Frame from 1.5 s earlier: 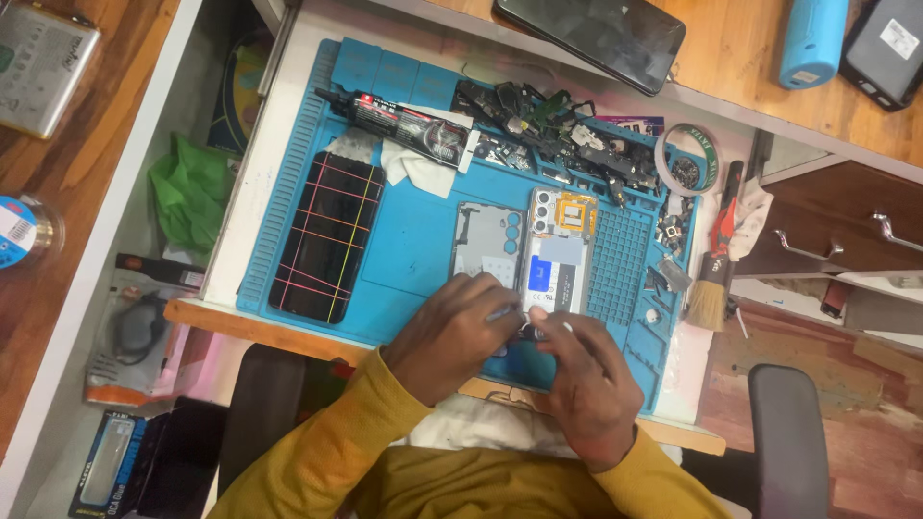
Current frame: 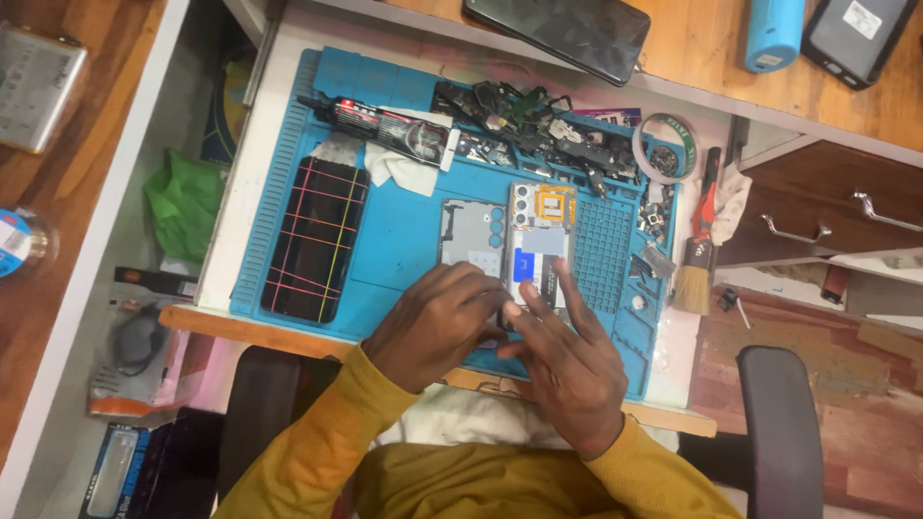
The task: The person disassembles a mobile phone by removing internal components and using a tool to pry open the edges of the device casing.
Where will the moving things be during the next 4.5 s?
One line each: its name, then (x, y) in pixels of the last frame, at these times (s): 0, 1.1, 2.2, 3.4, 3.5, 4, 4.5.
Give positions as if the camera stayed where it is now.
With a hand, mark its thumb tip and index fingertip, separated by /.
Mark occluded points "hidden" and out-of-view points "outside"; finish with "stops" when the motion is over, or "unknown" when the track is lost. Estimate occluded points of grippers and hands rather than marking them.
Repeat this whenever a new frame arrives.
small silver screwdriver: (506, 319) (521, 323) (535, 305) (534, 294) (527, 297) (498, 301) (505, 300)
left hand: (499, 334)/(501, 303) (498, 329)/(493, 316) (489, 326)/(484, 322) (459, 285)/(468, 271) (469, 286)/(467, 273) (496, 317)/(508, 290) (503, 317)/(500, 292)
right hand: (521, 338)/(511, 306) (545, 340)/(531, 295) (553, 310)/(559, 260) (544, 299)/(556, 252) (533, 302)/(538, 264) (516, 307)/(519, 293) (553, 316)/(517, 282)

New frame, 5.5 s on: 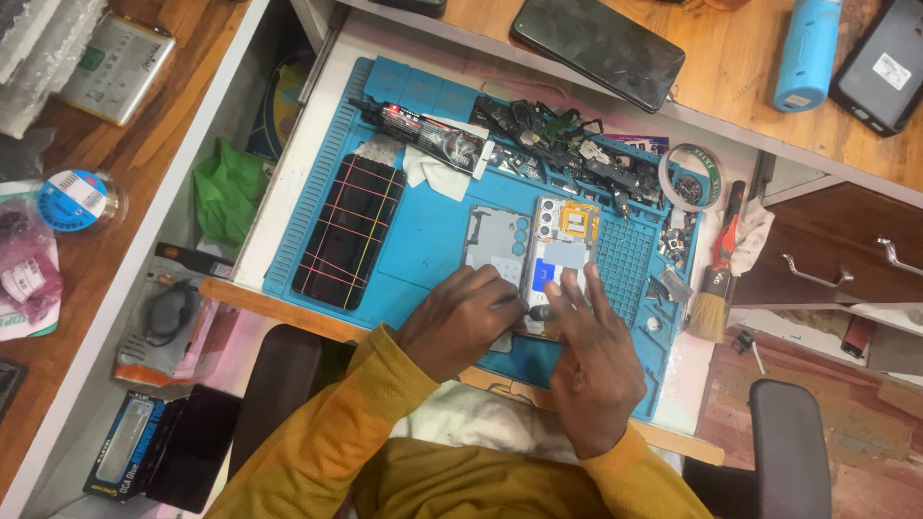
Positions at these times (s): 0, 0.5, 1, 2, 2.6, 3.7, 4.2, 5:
opened phone with exposed battery: (560, 268) (560, 268) (560, 268) (560, 268) (564, 267) (570, 349) stops
small silver screwdriver: (537, 313) (537, 312) (544, 305) (625, 291) hidden (629, 278) stops
left hand: (510, 320)/(516, 312) (510, 320)/(516, 314) (507, 319)/(514, 311) (489, 274)/(481, 266) (537, 335)/(525, 311) (535, 320)/(533, 300) (528, 326)/(531, 305) (523, 322)/(527, 309)
right hand: (578, 331)/(556, 283) (569, 324)/(554, 285) (552, 317)/(566, 272) (609, 287)/(631, 251) (580, 234)/(584, 197) (557, 345)/(548, 260) (556, 340)/(554, 255) (556, 339)/(557, 260)

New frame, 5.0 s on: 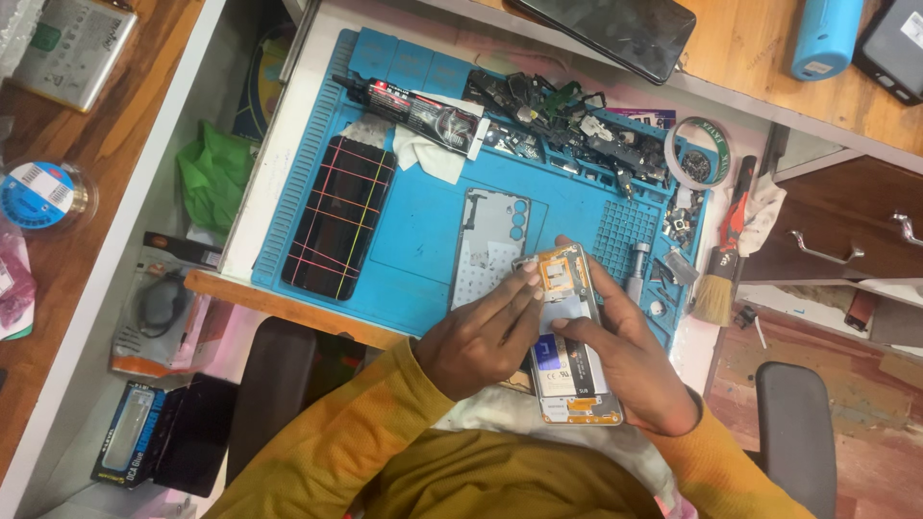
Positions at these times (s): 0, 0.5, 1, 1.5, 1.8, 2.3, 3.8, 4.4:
opened phone with exposed battery: (573, 336) (575, 334) (571, 335) (572, 339) (573, 335) (580, 317) (562, 329) (565, 333)
left hand: (525, 311)/(529, 297) (536, 314)/(538, 289) (526, 305)/(536, 287) (527, 320)/(532, 290) (532, 313)/(529, 292) (492, 274)/(491, 258) (525, 302)/(531, 286) (539, 305)/(541, 290)
right hand: (559, 328)/(561, 244) (563, 326)/(565, 244) (562, 325)/(567, 247) (561, 331)/(560, 254) (562, 324)/(559, 248) (583, 310)/(571, 240) (554, 326)/(563, 240) (559, 328)/(578, 244)

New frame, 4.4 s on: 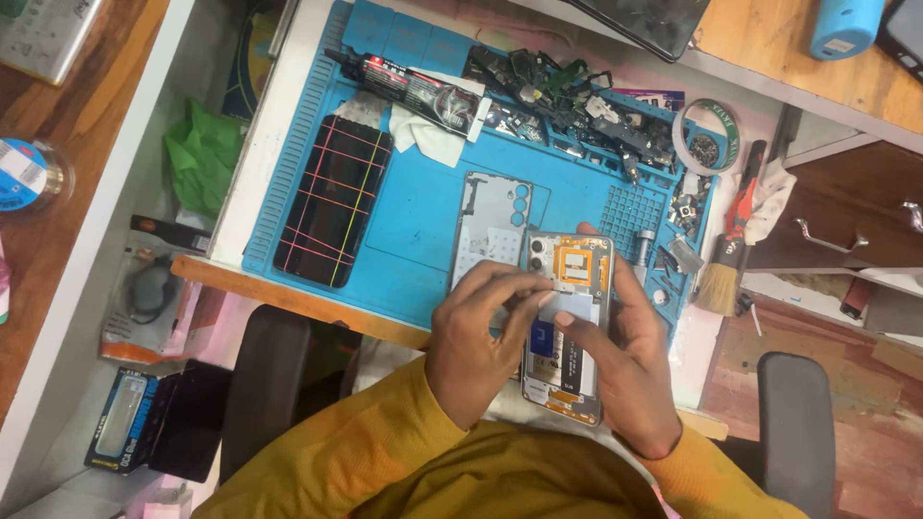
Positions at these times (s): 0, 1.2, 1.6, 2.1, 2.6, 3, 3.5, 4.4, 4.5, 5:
left hand: (541, 297)/(543, 282) (522, 302)/(524, 250) (519, 290)/(527, 257) (536, 297)/(530, 257) (514, 295)/(518, 247) (515, 298)/(516, 247) (530, 303)/(531, 258) (536, 307)/(542, 231) (536, 305)/(542, 231) (529, 284)/(546, 253)
right hand: (561, 321)/(584, 233) (564, 320)/(569, 233) (566, 323)/(573, 237) (570, 321)/(576, 236) (578, 319)/(575, 232) (575, 319)/(571, 232) (569, 321)/(566, 232) (566, 321)/(564, 234) (566, 321)/(564, 233) (551, 322)/(554, 274)

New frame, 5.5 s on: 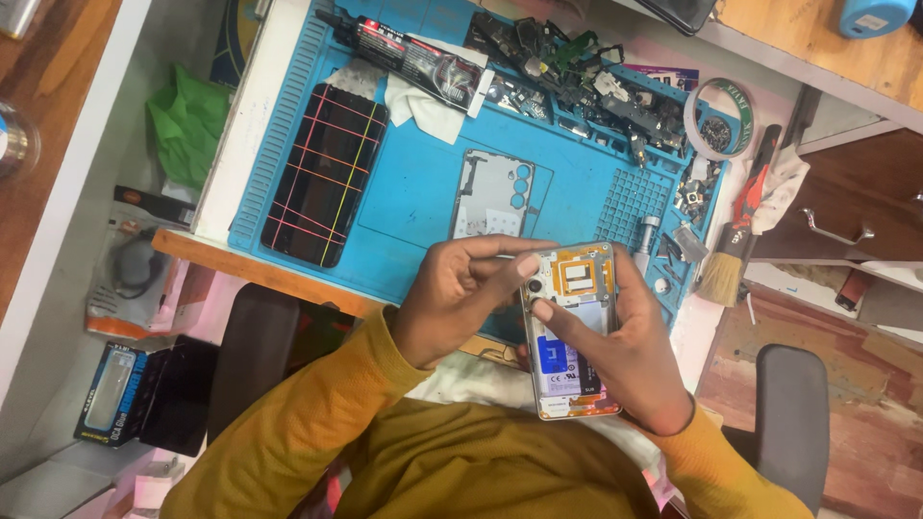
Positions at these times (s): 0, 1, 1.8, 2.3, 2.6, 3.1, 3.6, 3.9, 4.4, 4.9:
opened phone with exposed battery: (570, 332) (567, 334) (573, 331) (580, 330) (579, 336) (593, 336) (585, 339) (578, 330) (568, 334) (565, 330)
left hand: (529, 265)/(554, 251) (529, 275)/(551, 250) (539, 287)/(563, 230) (539, 301)/(562, 241) (546, 313)/(563, 253) (558, 313)/(575, 253) (548, 301)/(570, 258) (538, 280)/(539, 227) (551, 314)/(542, 229) (548, 306)/(533, 242)
right hand: (543, 307)/(562, 263) (538, 312)/(560, 271) (553, 295)/(572, 249) (564, 287)/(572, 263) (558, 294)/(574, 273) (574, 294)/(587, 283) (561, 296)/(585, 291) (575, 281)/(575, 263) (567, 283)/(569, 258) (565, 279)/(567, 248)

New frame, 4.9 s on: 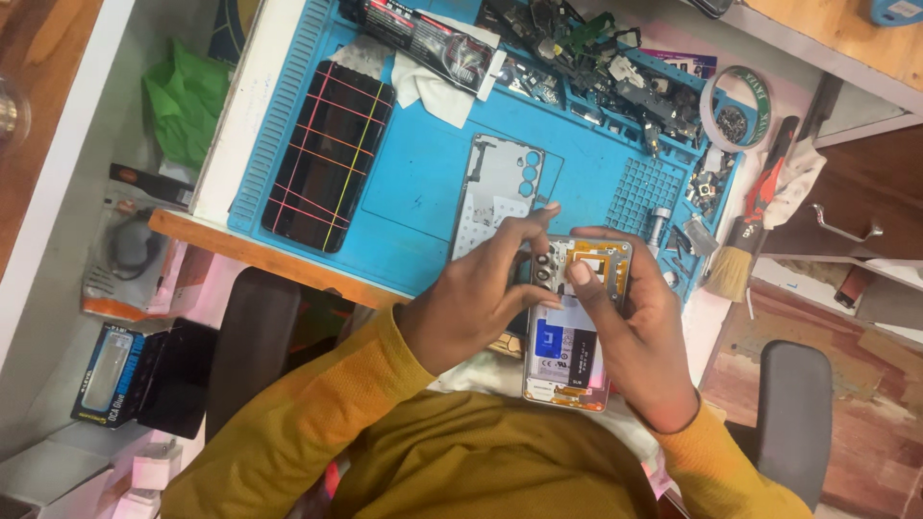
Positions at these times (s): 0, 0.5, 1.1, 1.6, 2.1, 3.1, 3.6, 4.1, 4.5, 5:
opened phone with exposed battery: (574, 324) (575, 323) (565, 327) (565, 328) (568, 326) (579, 328) (576, 326) (576, 329) (589, 340) (557, 270)
left hand: (558, 299)/(545, 232) (552, 286)/(538, 245) (560, 318)/(565, 216) (562, 315)/(571, 226) (553, 308)/(573, 243) (563, 302)/(587, 251) (560, 286)/(576, 230) (554, 290)/(575, 244) (560, 305)/(579, 251) (510, 237)/(521, 192)
right hand: (576, 272)/(578, 239) (558, 287)/(562, 274) (581, 276)/(583, 278) (582, 276)/(581, 278) (569, 279)/(577, 275) (579, 283)/(594, 237) (574, 285)/(585, 226) (576, 287)/(588, 225) (583, 280)/(605, 221) (565, 320)/(551, 291)

